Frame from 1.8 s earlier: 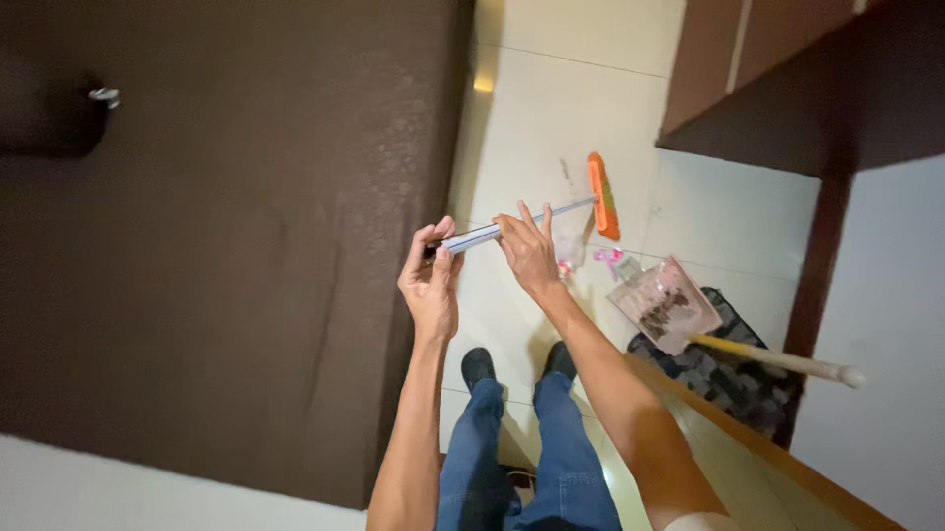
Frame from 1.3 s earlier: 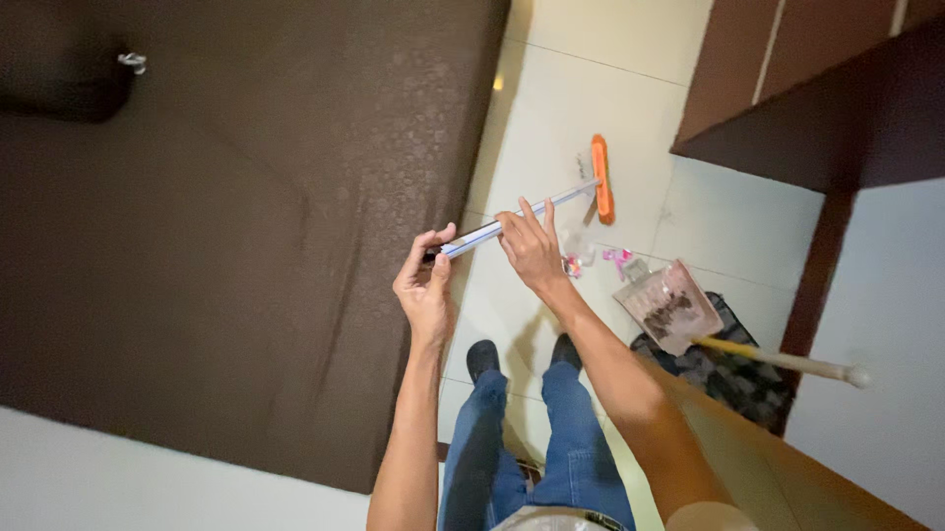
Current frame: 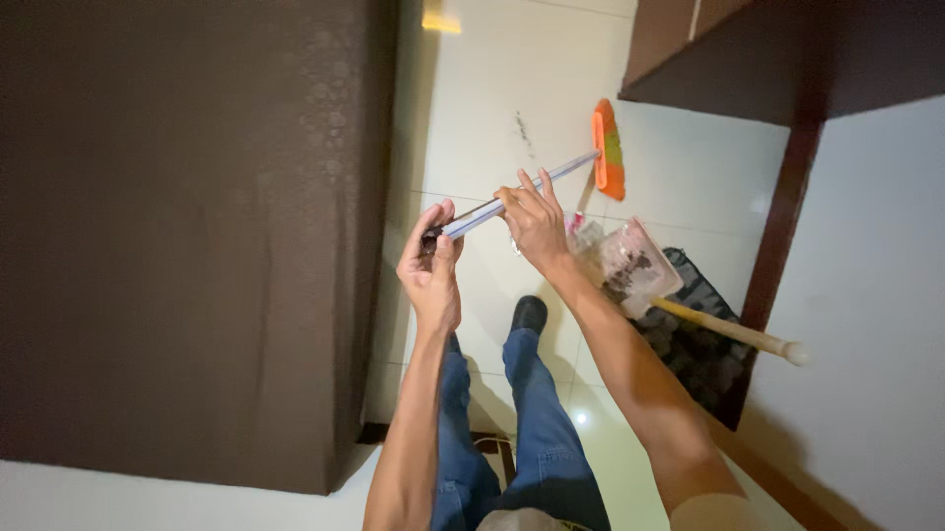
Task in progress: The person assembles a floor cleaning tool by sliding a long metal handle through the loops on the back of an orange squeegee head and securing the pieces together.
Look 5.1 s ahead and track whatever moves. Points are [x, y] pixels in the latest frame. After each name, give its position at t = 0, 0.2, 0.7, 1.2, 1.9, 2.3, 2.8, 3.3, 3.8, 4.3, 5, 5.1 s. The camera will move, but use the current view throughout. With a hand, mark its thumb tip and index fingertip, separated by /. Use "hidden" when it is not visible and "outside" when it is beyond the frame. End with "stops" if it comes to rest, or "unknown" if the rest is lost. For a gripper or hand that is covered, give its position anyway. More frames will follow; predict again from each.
orange broom with long striped handle: [534, 184] [491, 192] [455, 208] [612, 183] [621, 168] [557, 179] [427, 225] [475, 191] [577, 87] outside outside outside
left hand: [444, 235]/[437, 208] [398, 252]/[390, 226] [339, 280]/[341, 263] [498, 224]/[497, 199] [520, 196]/[508, 170] [451, 225]/[441, 198] [351, 279]/[336, 248] [429, 310]/[416, 291] [538, 248]/[562, 219] [624, 103]/[640, 67] [607, 115]/[634, 72] [597, 130]/[623, 89]
right hand: [504, 214]/[499, 194] [465, 221]/[459, 202] [429, 233]/[421, 218] [558, 205]/[559, 188] [565, 194]/[566, 172] [509, 206]/[509, 186] [424, 237]/[416, 218] [470, 226]/[465, 206] [563, 154]/[558, 129] [613, 66]/[600, 32] [609, 82]/[599, 40] [603, 90]/[593, 50]

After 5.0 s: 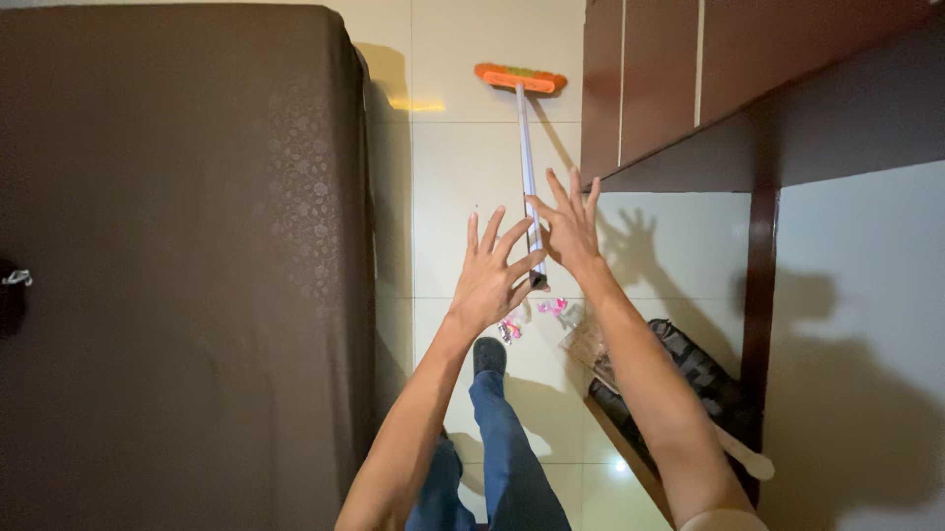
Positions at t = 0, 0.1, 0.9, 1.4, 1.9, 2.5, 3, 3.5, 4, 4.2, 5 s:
orange broom with long striped handle: [529, 170] [527, 176] [472, 299] [479, 359] [478, 369] [442, 310] [420, 169] [409, 62] [381, 10] outside outside
left hand: [529, 286]/[543, 255] [523, 298]/[537, 266] [453, 418]/[466, 393] [480, 481]/[483, 459] [472, 501]/[481, 483] [424, 448]/[433, 433] [417, 308]/[424, 281] [430, 167]/[429, 130] [407, 132]/[406, 89] [393, 102]/[388, 56] [358, 35]/outside
right hand: [542, 229]/[526, 198] [538, 235]/[523, 207] [475, 342]/[471, 309] [495, 383]/[479, 359] [496, 381]/[481, 366] [464, 330]/[451, 313] [454, 211]/[434, 189] [447, 111]/[428, 88] [421, 72]/[405, 47] [413, 41]/[393, 14] [398, 26]/outside

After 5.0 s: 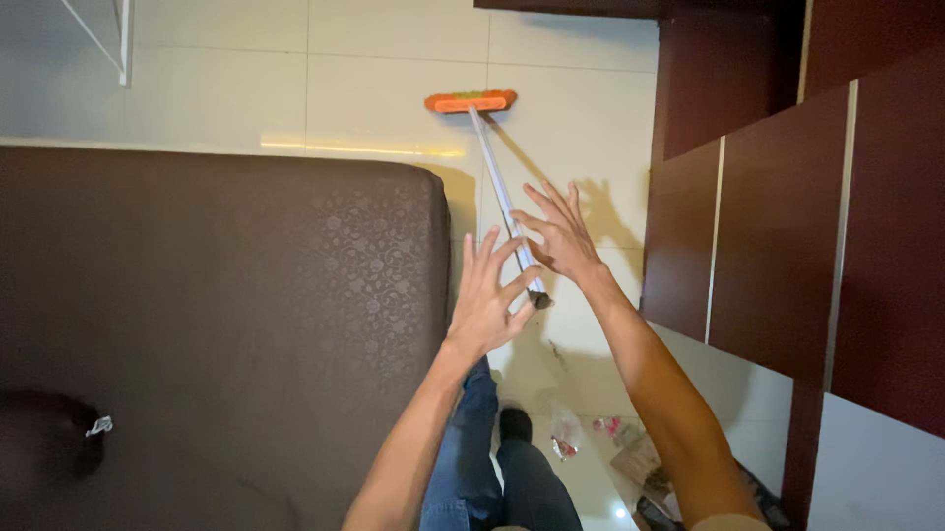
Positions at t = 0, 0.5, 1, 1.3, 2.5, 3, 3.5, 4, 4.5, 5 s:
orange broom with long striped handle: [499, 189] [504, 212] [531, 270] [541, 299] [578, 490] outside outside outside outside outside
left hand: [528, 305]/[538, 272] [533, 329]/[539, 295] [572, 386]/[569, 355] [582, 419]/[579, 387] outside outside outside outside outside outside
right hand: [531, 241]/[514, 217] [532, 260]/[511, 237] [554, 307]/[535, 283] [562, 334]/[543, 307] [577, 493]/[575, 456] outside/[611, 523] outside outside outside outside

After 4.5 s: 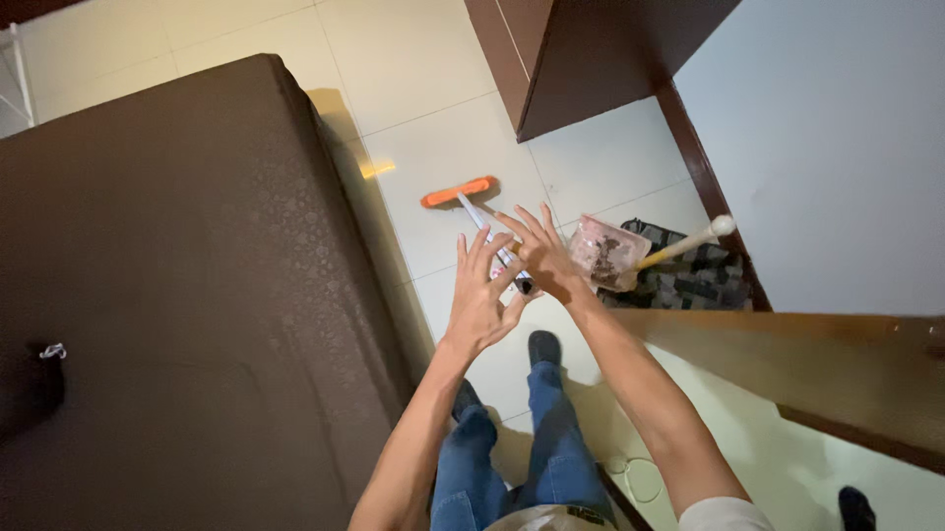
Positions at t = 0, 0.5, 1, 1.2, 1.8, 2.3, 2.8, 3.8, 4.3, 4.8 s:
orange broom with long striped handle: [486, 230] [526, 162] [532, 197] [533, 225] [517, 258] [487, 189] [484, 201] [509, 260] [523, 247] [544, 258]
left hand: [530, 295]/[527, 262] [572, 226]/[571, 193] [587, 268]/[575, 240] [585, 295]/[572, 266] [557, 318]/[548, 292] [550, 256]/[534, 231] [555, 273]/[542, 246] [576, 324]/[561, 300] [590, 293]/[567, 271] [620, 310]/[597, 288]
right hand: [513, 253]/[502, 236] [547, 197]/[530, 179] [547, 245]/[537, 221] [550, 263]/[534, 241] [528, 285]/[517, 258] [512, 225]/[492, 206] [515, 238]/[498, 222] [540, 289]/[518, 265] [547, 266]/[523, 251] [562, 288]/[545, 268]

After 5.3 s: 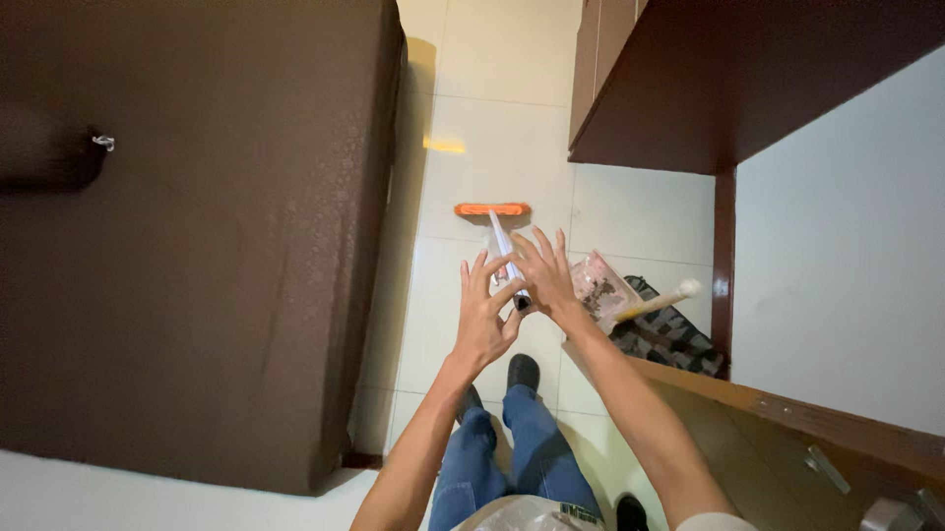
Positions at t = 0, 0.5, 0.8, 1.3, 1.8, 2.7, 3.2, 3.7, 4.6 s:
orange broom with long striped handle: [503, 245] [496, 188] [501, 199] [499, 223] [488, 240] [510, 105] [511, 117] [496, 163] [496, 161]
left hand: [518, 309]/[527, 285] [514, 262]/[515, 236] [515, 265]/[516, 240] [523, 295]/[519, 271] [503, 305]/[512, 278] [526, 165]/[527, 138] [524, 173]/[527, 148] [503, 223]/[508, 200] [502, 219]/[513, 191]
right hand: [523, 301]/[509, 256] [514, 235]/[502, 207] [516, 246]/[508, 221] [516, 269]/[504, 247] [516, 296]/[500, 251] [527, 151]/[515, 131] [521, 167]/[512, 147] [495, 211]/[500, 191] [499, 205]/[499, 169]

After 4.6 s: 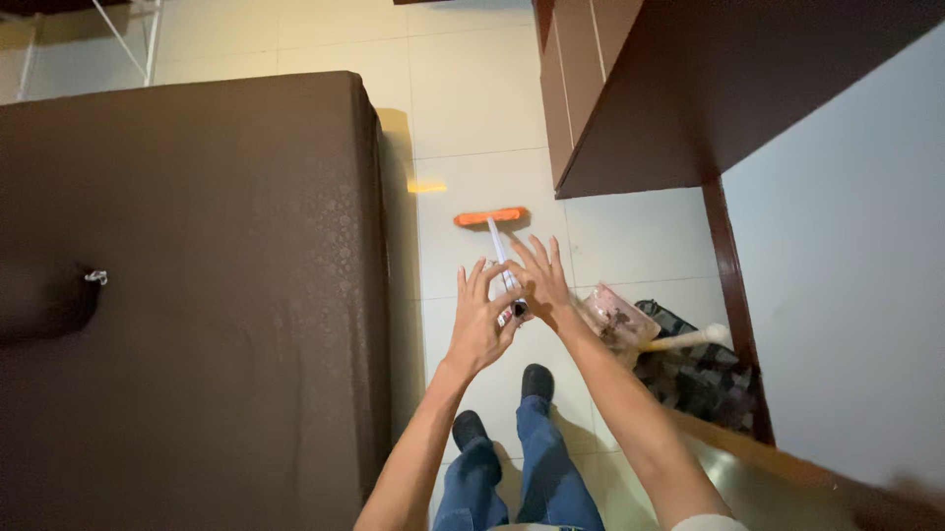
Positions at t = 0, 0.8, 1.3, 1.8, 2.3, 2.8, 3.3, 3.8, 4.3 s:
orange broom with long striped handle: [501, 254] [511, 187] [509, 169] [513, 186] [522, 207] [549, 239] [505, 231] [445, 194] [460, 204]
left hand: [521, 317]/[527, 290] [536, 233]/[530, 211] [526, 215]/[521, 188] [523, 232]/[534, 211] [540, 252]/[545, 233] [546, 257]/[554, 237] [514, 244]/[515, 229] [465, 217]/[465, 199] [485, 234]/[485, 213]
right hand: [509, 288]/[502, 255] [526, 228]/[519, 201] [525, 222]/[530, 192] [526, 232]/[540, 214] [544, 251]/[554, 232] [566, 250]/[575, 232] [529, 249]/[535, 229] [480, 224]/[482, 204] [494, 234]/[496, 214]

